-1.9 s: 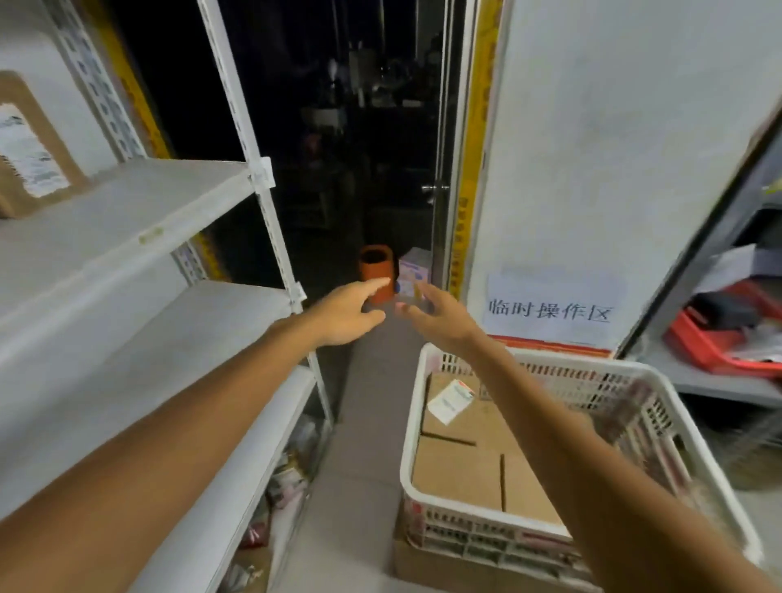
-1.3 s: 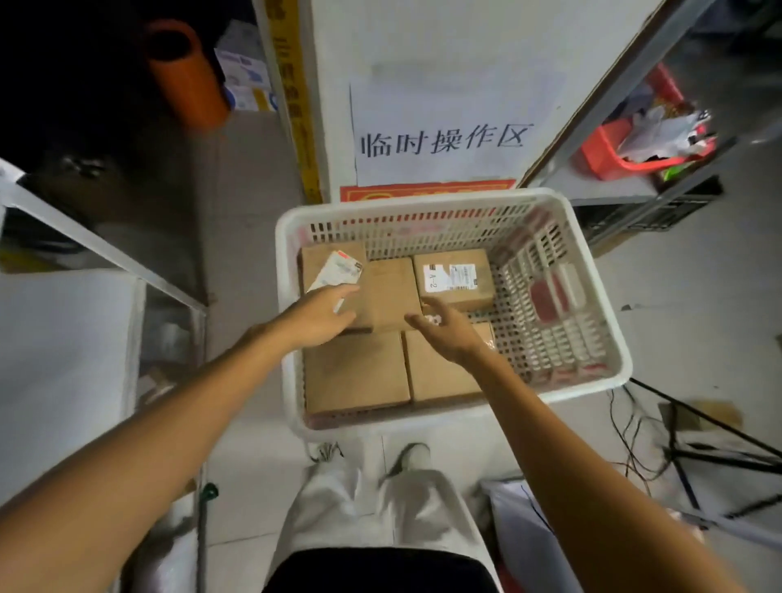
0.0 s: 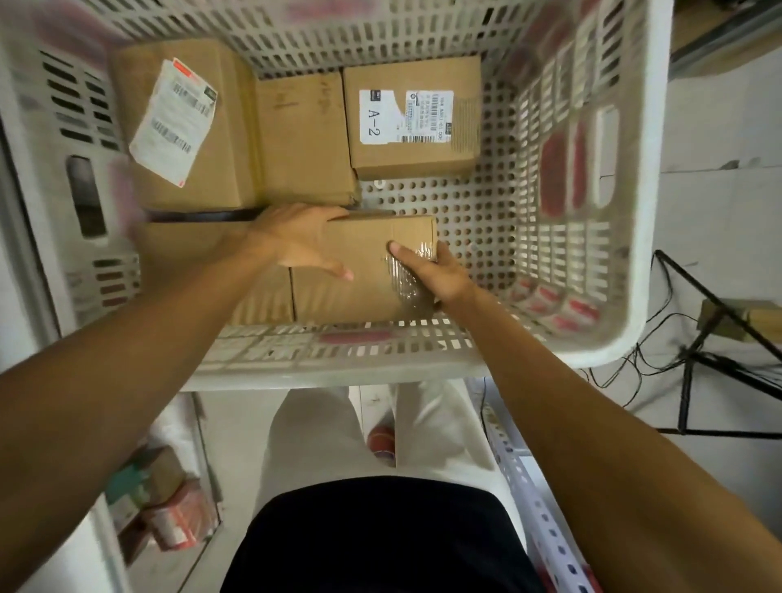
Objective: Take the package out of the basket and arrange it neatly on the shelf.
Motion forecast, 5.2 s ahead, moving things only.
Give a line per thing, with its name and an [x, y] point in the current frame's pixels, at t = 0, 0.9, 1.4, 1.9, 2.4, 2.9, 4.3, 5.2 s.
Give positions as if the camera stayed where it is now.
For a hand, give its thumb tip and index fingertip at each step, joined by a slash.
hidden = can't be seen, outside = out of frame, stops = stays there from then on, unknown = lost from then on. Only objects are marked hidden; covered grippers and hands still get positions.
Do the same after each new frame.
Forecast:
taped cardboard box with shipping label: [363, 269] [389, 267] [386, 256] [342, 202] outside hidden hidden hidden
left hand: [362, 282]/[352, 216] [387, 274]/[365, 213] [390, 244]/[362, 193] [240, 132]/[227, 114] outside unknown
right hand: [386, 246]/[417, 246] [419, 224]/[446, 244] [425, 203]/[442, 229] [437, 123]/[424, 136] [99, 194]/[131, 154] unknown

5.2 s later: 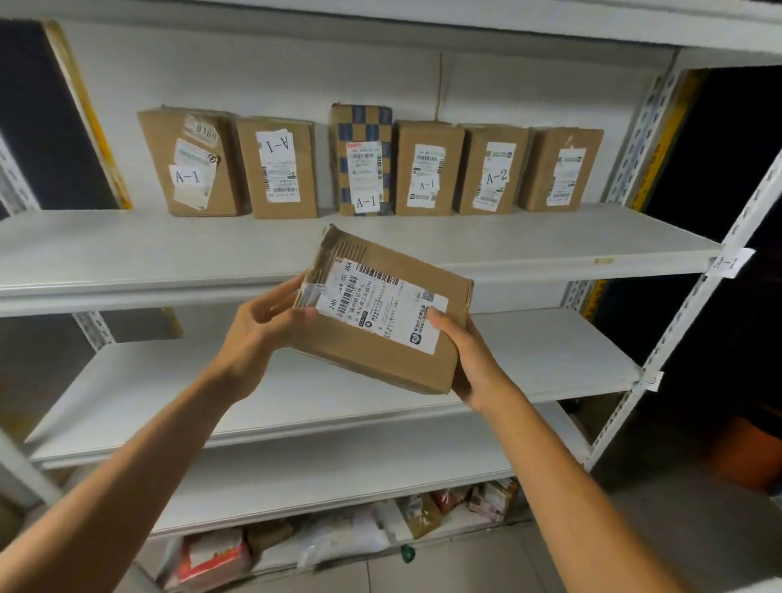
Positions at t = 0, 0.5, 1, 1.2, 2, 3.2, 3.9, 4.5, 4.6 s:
taped cardboard box with shipping label: [382, 309] [277, 234] [87, 210] [32, 195] [78, 174] [70, 158] hidden hidden hidden
left hand: [311, 313]/[322, 280] [246, 273]/[175, 265] [101, 262]/[69, 239] [50, 245]/[3, 215] [65, 209]/[27, 162] [69, 203]/[76, 189] [420, 261]/[438, 241] [724, 494]/[769, 487] [739, 551]/outside
right hand: [423, 317]/[424, 303] [321, 249]/[333, 240] [160, 241]/[196, 224] [103, 225]/[145, 193] [103, 214]/[129, 185] [107, 201]/[134, 181] [444, 267]/[479, 248] [767, 543]/outside outside

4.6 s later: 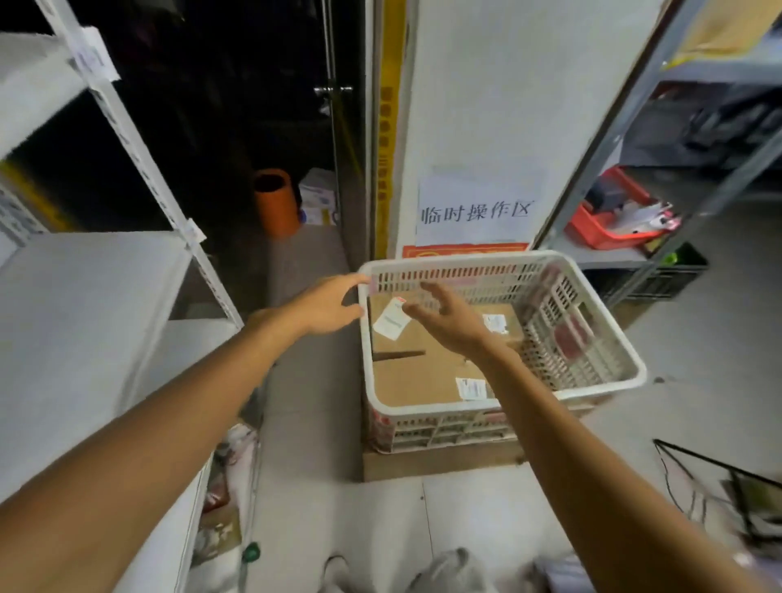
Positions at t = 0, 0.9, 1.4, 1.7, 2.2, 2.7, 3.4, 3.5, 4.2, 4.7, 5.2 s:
cardboard box labeled A-2: [496, 325] [496, 325] [487, 320] [495, 326] [510, 344] [514, 319] [458, 213] [441, 183] [266, 104] [123, 145] outside
left hand: [362, 307]/[367, 275] [474, 317]/[474, 309] [471, 329]/[467, 311] [490, 340]/[481, 320] [494, 350]/[479, 335] [487, 323]/[475, 307] [435, 242]/[408, 227] [419, 219]/[384, 186] [294, 188]/[200, 176] [107, 228]/[10, 213] outside
right hand: [403, 306]/[411, 287] [517, 313]/[521, 313] [492, 333]/[512, 322] [501, 339]/[525, 328] [522, 356]/[532, 354] [535, 335]/[541, 333] [506, 222]/[508, 217] [491, 197]/[491, 197] [303, 149]/[296, 114] [190, 178]/[192, 159] outside

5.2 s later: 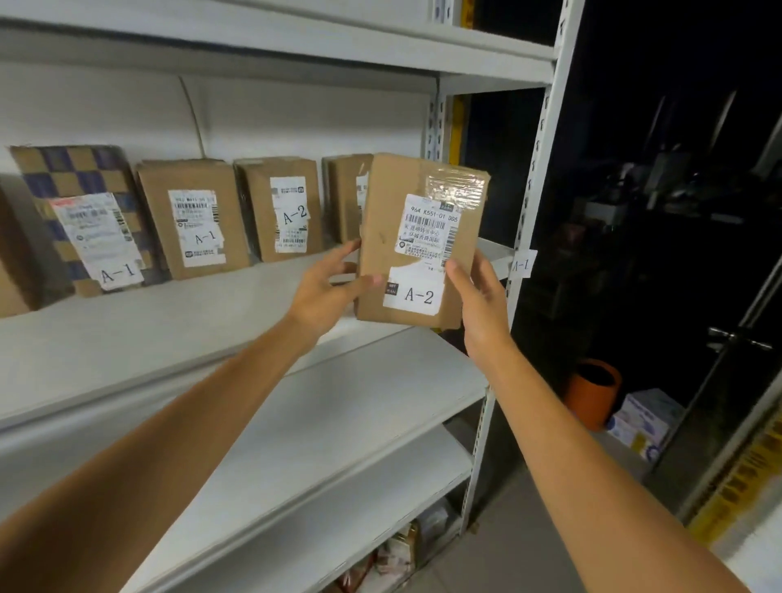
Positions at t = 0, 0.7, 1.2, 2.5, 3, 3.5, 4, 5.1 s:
cardboard box labeled A-2: [422, 242] [439, 214] [434, 192] [424, 195] stops
left hand: [379, 278]/[362, 239] [415, 237]/[398, 215] [418, 207]/[412, 186] [429, 231]/[432, 207] [512, 283]/[528, 261] [718, 554]/[763, 527] outside outside
right hand: [444, 265]/[453, 242] [460, 224]/[470, 208] [418, 215]/[456, 179] [448, 226]/[455, 209] [533, 292]/[564, 277] outside outside outside

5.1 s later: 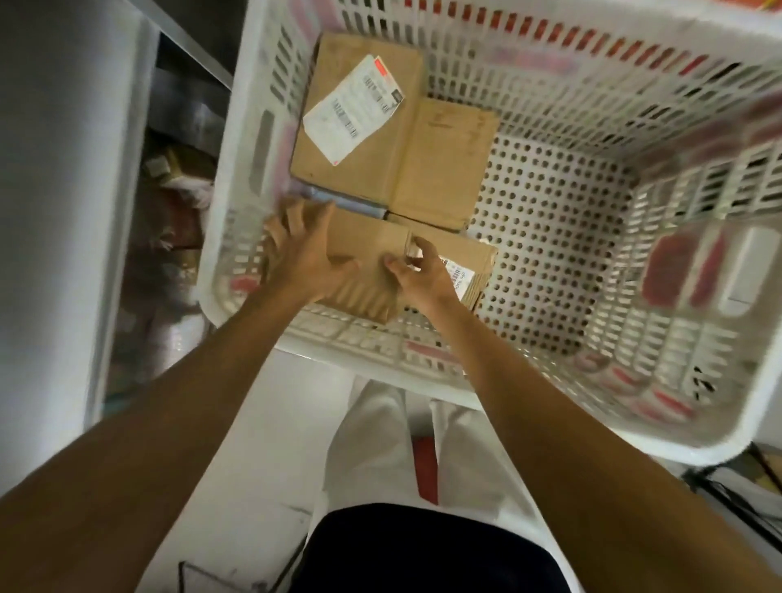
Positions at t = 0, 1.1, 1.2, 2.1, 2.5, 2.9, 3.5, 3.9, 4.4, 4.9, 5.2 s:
cardboard box labeled A-1: [342, 260] [411, 277] [410, 276] hidden hidden hidden hidden hidden hidden hidden hidden
left hand: [358, 262]/[327, 201] [371, 259]/[350, 211] [363, 242]/[358, 214] unknown
right hand: [384, 253]/[411, 237] [495, 244]/[490, 251] [517, 228]/[494, 231] unknown

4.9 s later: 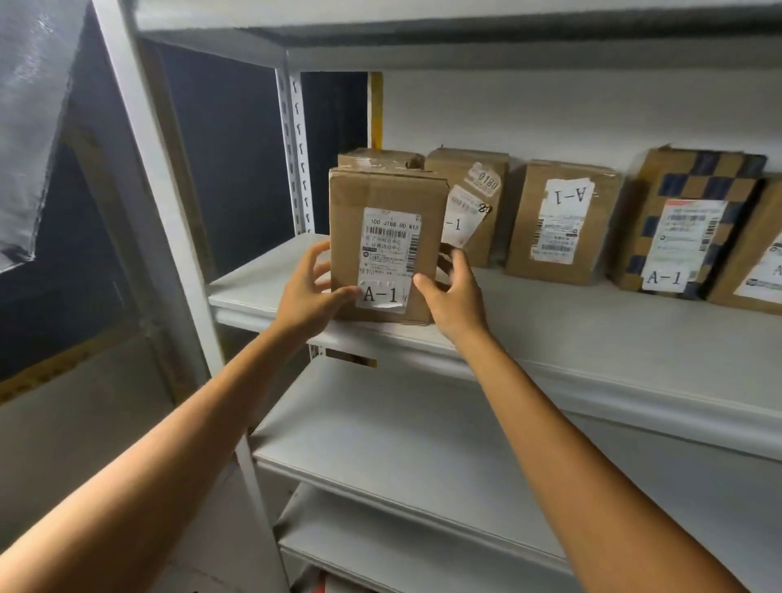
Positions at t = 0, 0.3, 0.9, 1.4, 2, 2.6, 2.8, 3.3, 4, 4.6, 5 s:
cardboard box labeled A-1: [386, 246] [363, 219] [353, 211] [341, 208] hidden hidden hidden hidden hidden hidden hidden
left hand: [363, 288]/[339, 243] [343, 257]/[329, 228] [332, 250]/[327, 221] [381, 273]/[398, 253] outside unknown
right hand: [415, 277]/[425, 255] [378, 247]/[399, 238] [371, 245]/[385, 234] [398, 271]/[426, 246] outside unknown

